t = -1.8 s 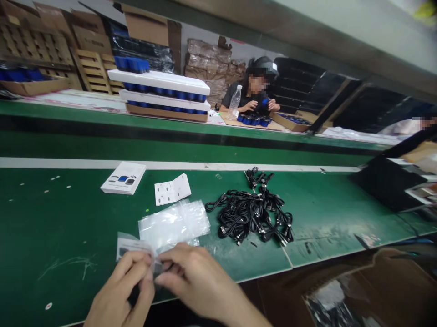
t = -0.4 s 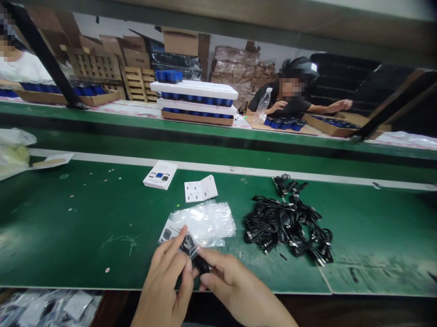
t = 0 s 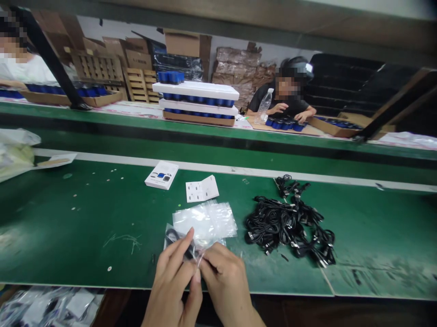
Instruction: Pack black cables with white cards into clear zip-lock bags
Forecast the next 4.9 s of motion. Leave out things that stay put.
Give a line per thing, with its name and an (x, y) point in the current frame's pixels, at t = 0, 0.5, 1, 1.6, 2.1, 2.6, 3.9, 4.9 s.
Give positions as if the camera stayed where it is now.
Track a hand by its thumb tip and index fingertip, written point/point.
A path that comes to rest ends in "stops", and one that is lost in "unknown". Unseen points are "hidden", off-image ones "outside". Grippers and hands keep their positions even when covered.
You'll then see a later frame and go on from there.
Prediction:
clear zip-lock bag with white card: (182, 247) (188, 282) (187, 272) (192, 283) (195, 275) (195, 276) (194, 280) (193, 289)
coiled black cable: (182, 245) (183, 281) (187, 272) (186, 282) (189, 276) (190, 278) (192, 280) (189, 294)
left hand: (195, 272)/(201, 283) (195, 293)/(196, 248) (188, 252)/(198, 256) (182, 258)/(181, 282) (175, 261)/(182, 263) (181, 260)/(183, 271) (189, 256)/(195, 259) (193, 262)/(193, 281)
right hand: (202, 257)/(197, 272) (192, 278)/(191, 279) (204, 256)/(202, 269) (204, 257)/(205, 271) (208, 252)/(211, 265) (205, 254)/(205, 269) (206, 255)/(199, 263) (197, 265)/(201, 279)

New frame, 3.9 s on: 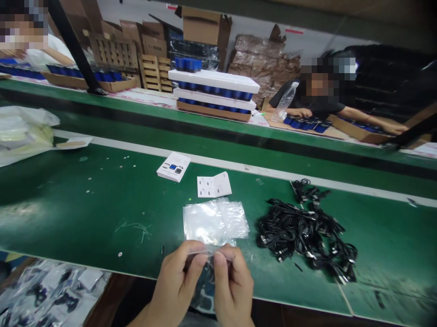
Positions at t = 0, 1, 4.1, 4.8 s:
clear zip-lock bag with white card: (205, 280) (204, 289) hidden hidden
coiled black cable: (203, 280) (200, 294) hidden hidden
clear zip-lock bag: hidden hidden (185, 253) (194, 254)
left hand: (201, 254)/(207, 258) (205, 261)/(203, 279) (153, 262)/(131, 239) (194, 268)/(199, 277)
right hand: (219, 256)/(210, 262) (208, 264)/(211, 279) (191, 276)/(196, 294) (189, 275)/(194, 290)

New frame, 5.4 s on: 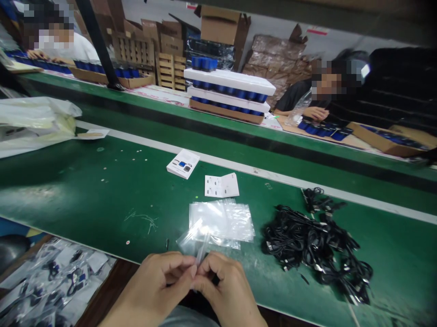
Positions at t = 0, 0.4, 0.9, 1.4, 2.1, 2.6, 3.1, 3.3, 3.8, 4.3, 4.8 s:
clear zip-lock bag: (195, 247) (194, 245) (202, 250) (202, 253) (197, 246) (194, 236) (190, 231) (191, 229) (195, 233) (192, 216) (191, 221)
left hand: (199, 266)/(202, 279) (200, 259)/(209, 260) (205, 263)/(212, 263) (202, 258)/(201, 281) (201, 258)/(202, 272) (201, 254)/(199, 272) (202, 246)/(198, 263) (204, 247)/(198, 266) (196, 248)/(189, 266) (195, 232)/(188, 249) (186, 236)/(179, 253)
right hand: (194, 274)/(198, 287) (214, 256)/(215, 248) (206, 265)/(221, 260) (203, 266)/(209, 254) (206, 263)/(199, 272) (209, 271)/(205, 247) (207, 268)/(203, 235) (210, 265)/(205, 235) (220, 245)/(214, 259) (210, 242)/(207, 225) (216, 234)/(212, 244)

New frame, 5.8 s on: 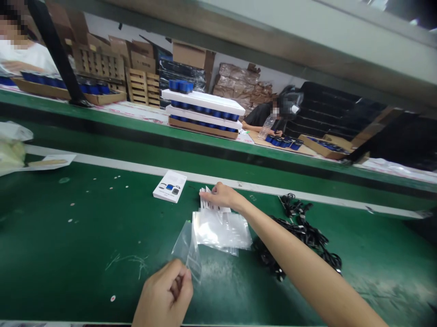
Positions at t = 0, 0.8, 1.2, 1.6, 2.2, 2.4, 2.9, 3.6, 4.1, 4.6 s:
clear zip-lock bag: (187, 249) (175, 235) (158, 224) (175, 235) (196, 233) (197, 240) (195, 265) (190, 265) (192, 268) (189, 262)
white printed card: (210, 200) (196, 276) (184, 289) (202, 293) (212, 274) (211, 265) (193, 266) (188, 264) (190, 267) (187, 262)
coiled black cable: hidden hidden hidden hidden hidden hidden hidden (300, 254) (239, 283) (219, 291)
left hand: (188, 271)/(179, 295) (174, 249)/(178, 258) (160, 247)/(162, 253) (175, 251)/(175, 265) (201, 268)/(201, 274) (204, 274)/(204, 276) unknown
right hand: (206, 193)/(210, 192) (205, 284)/(205, 302) (177, 315)/(193, 272) (206, 299)/(199, 318) (220, 287)/(211, 298) (221, 289)/(208, 298) (210, 279)/(214, 270) (295, 244)/(298, 248) (253, 279)/(241, 292) (226, 311)/(205, 278)

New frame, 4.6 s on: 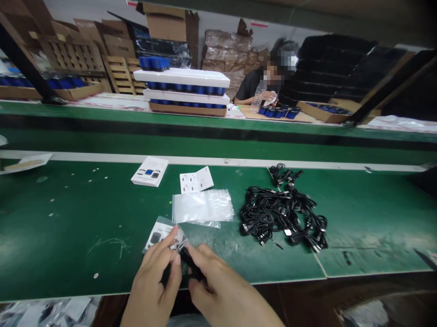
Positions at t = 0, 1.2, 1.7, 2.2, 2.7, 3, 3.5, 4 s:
clear zip-lock bag: (165, 239) (179, 278) (181, 271) (183, 270) (188, 274) (185, 273) (182, 267) (187, 266)
white printed card: (163, 239) (176, 278) (182, 277) (184, 277) (189, 279) (187, 278) (183, 276) (183, 289)
coiled black cable: (190, 261) (172, 276) (176, 274) (175, 273) (180, 276) (178, 275) (175, 266) (183, 266)
left hand: (178, 259)/(182, 266) (186, 286)/(187, 257) (181, 253)/(185, 260) (169, 250)/(170, 263) (175, 256)/(175, 269) (177, 254)/(181, 266) (171, 242)/(180, 245) (183, 260)/(194, 259)
right hand: (196, 277)/(176, 251) (193, 267)/(188, 271) (199, 251)/(198, 261) (201, 246)/(204, 263) (201, 247)/(203, 265) (199, 245)/(201, 261) (195, 241)/(190, 256) (189, 256)/(176, 259)

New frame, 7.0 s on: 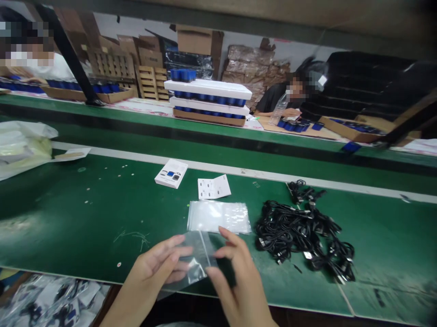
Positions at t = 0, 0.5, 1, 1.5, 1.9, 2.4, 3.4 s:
clear zip-lock bag: (191, 260) (188, 248) (186, 243) (180, 248) (184, 246) (184, 247) (172, 221)
white printed card: (214, 187) (214, 187) (214, 187) (214, 187) (214, 187) (210, 187) (188, 265)
left hand: (184, 248)/(184, 238) (176, 256)/(173, 243) (196, 257)/(200, 268) (200, 260)/(192, 279) (192, 253)/(186, 274) (194, 254)/(189, 274) (170, 237)/(175, 249)
right hand: (209, 265)/(209, 258) (204, 262)/(226, 256) (199, 268)/(193, 254) (207, 260)/(199, 271) (208, 227)/(208, 226) (201, 181)/(207, 178) (196, 268)/(196, 280)

